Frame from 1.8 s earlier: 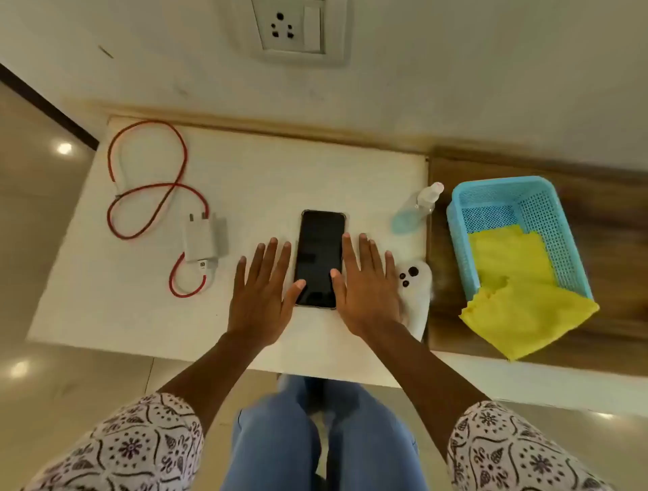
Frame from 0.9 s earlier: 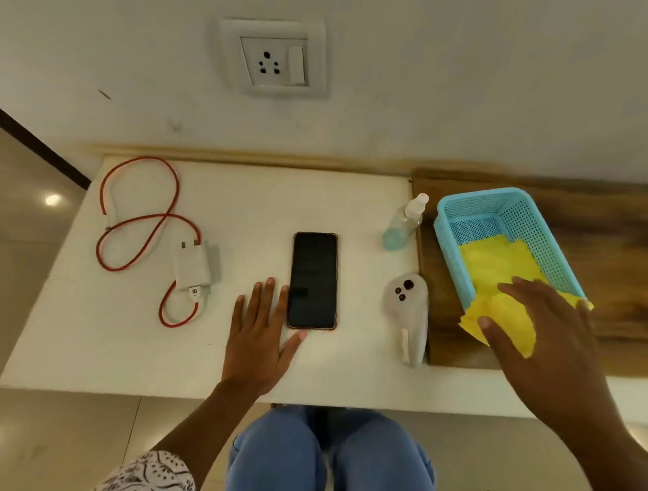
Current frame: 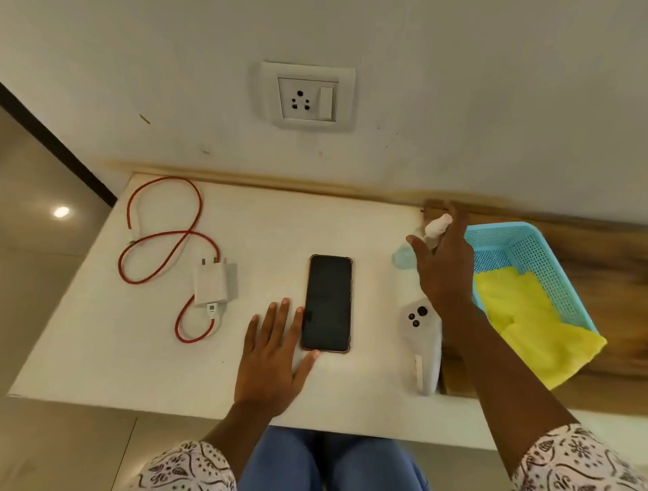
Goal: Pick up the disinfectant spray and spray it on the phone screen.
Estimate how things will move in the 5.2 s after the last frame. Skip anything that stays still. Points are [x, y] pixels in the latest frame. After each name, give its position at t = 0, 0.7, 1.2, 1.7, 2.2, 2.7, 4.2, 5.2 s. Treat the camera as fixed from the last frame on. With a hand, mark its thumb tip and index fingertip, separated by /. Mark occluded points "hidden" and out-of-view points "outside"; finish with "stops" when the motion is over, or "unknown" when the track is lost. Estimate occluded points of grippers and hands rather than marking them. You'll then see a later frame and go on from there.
small clear spray bottle: [417, 245] [365, 342] [362, 329] [363, 323] [363, 318] [368, 308] [368, 362] [361, 373]
right hand: [412, 233]/[447, 204] [338, 305]/[346, 275] [332, 313]/[336, 268] [334, 304]/[337, 263] [335, 301]/[336, 263] [342, 286]/[346, 247] [340, 333]/[348, 294] [333, 344]/[341, 306]

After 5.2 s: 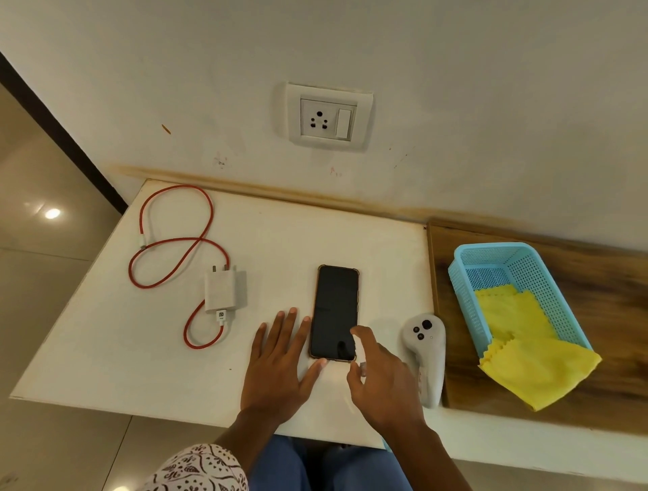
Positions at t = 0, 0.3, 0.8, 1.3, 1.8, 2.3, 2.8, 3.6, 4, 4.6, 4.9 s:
small clear spray bottle: [369, 383] [370, 383] [384, 382] [376, 326] [380, 296] [381, 314] [376, 304] [383, 334] [375, 338] [373, 314] [372, 313]
right hand: [342, 354]/[351, 316] [347, 353]/[355, 317] [363, 349]/[370, 319] [354, 296]/[362, 263] [360, 273]/[368, 241] [361, 289]/[367, 256] [357, 281]/[363, 249] [363, 305]/[373, 275] [350, 309]/[360, 275] [352, 287]/[358, 258] [347, 283]/[357, 256]

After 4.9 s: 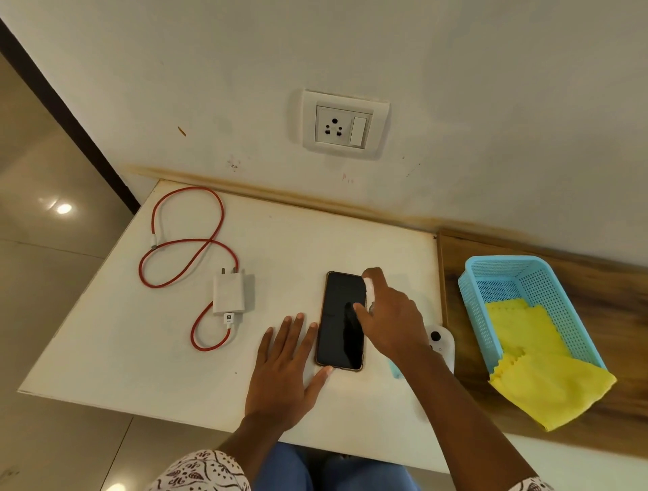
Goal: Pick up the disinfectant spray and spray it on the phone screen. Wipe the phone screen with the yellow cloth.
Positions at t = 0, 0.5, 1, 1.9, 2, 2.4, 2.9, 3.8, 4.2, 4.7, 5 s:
small clear spray bottle: [381, 322] [427, 253] [428, 258] [426, 264] stops
yellow cloth: [542, 363] [542, 363] [542, 363] [542, 363] [542, 363] [542, 363] [577, 359] [416, 258] [360, 264] [361, 275] [359, 288]
right hand: [356, 291]/[367, 264] [417, 240]/[436, 227] [422, 239]/[443, 237] [505, 301]/[524, 282] [543, 341]/[568, 321] [509, 409]/[559, 373] [575, 366]/[586, 362] [413, 247]/[422, 234] [357, 289]/[342, 258] [356, 301]/[350, 265] [351, 313]/[351, 280]

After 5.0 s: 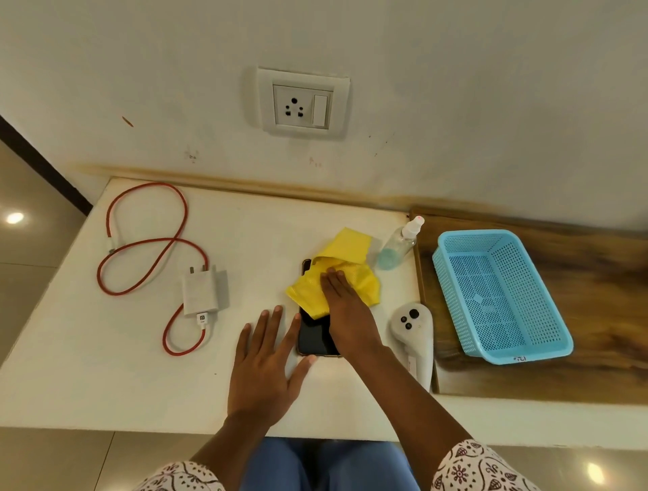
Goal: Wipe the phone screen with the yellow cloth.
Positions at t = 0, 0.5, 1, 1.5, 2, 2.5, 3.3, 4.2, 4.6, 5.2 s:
yellow cloth: [334, 274] [334, 307] [332, 348] [393, 398] [373, 301] [350, 273] [341, 298] [345, 342] [351, 286] [355, 276]
right hand: [330, 300]/[327, 266] [328, 372]/[322, 318] [315, 389]/[333, 335] [395, 398]/[391, 387] [378, 269]/[384, 262] [304, 270]/[306, 246] [301, 313]/[300, 290] [297, 365]/[295, 327] [371, 251]/[351, 258] [315, 281]/[326, 252]

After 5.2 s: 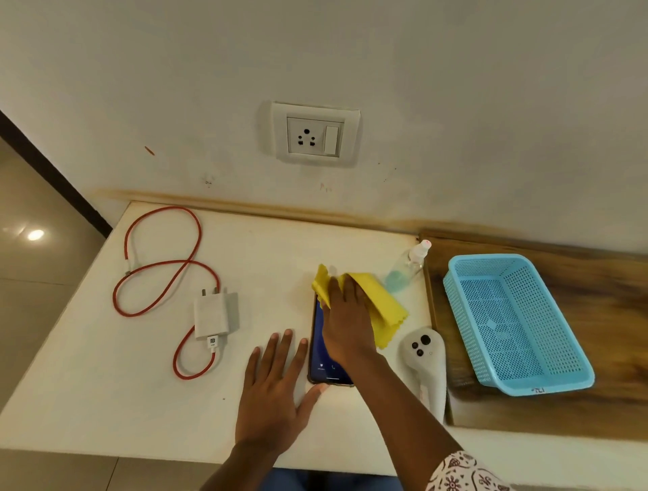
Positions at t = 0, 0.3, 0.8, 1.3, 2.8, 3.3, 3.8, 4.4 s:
yellow cloth: [364, 302] [366, 316] [366, 318] [364, 319] [367, 319] [363, 348] [372, 371] [332, 283]
right hand: [325, 305]/[336, 276] [323, 319]/[338, 286] [310, 340]/[338, 297] [319, 342]/[335, 304] [308, 325]/[343, 302] [314, 378]/[343, 334] [346, 392]/[336, 349] [306, 314]/[312, 282]

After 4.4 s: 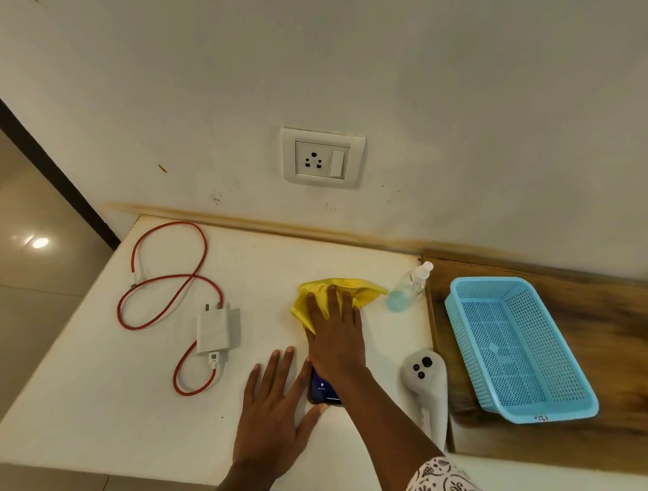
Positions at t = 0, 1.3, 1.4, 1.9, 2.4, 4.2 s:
yellow cloth: [334, 301] [332, 324] [332, 325] [332, 325] [332, 326] [388, 393]
right hand: [308, 332]/[314, 300] [309, 374]/[316, 333] [308, 374]/[315, 332] [309, 370]/[318, 331] [309, 382]/[316, 334] [409, 373]/[402, 387]

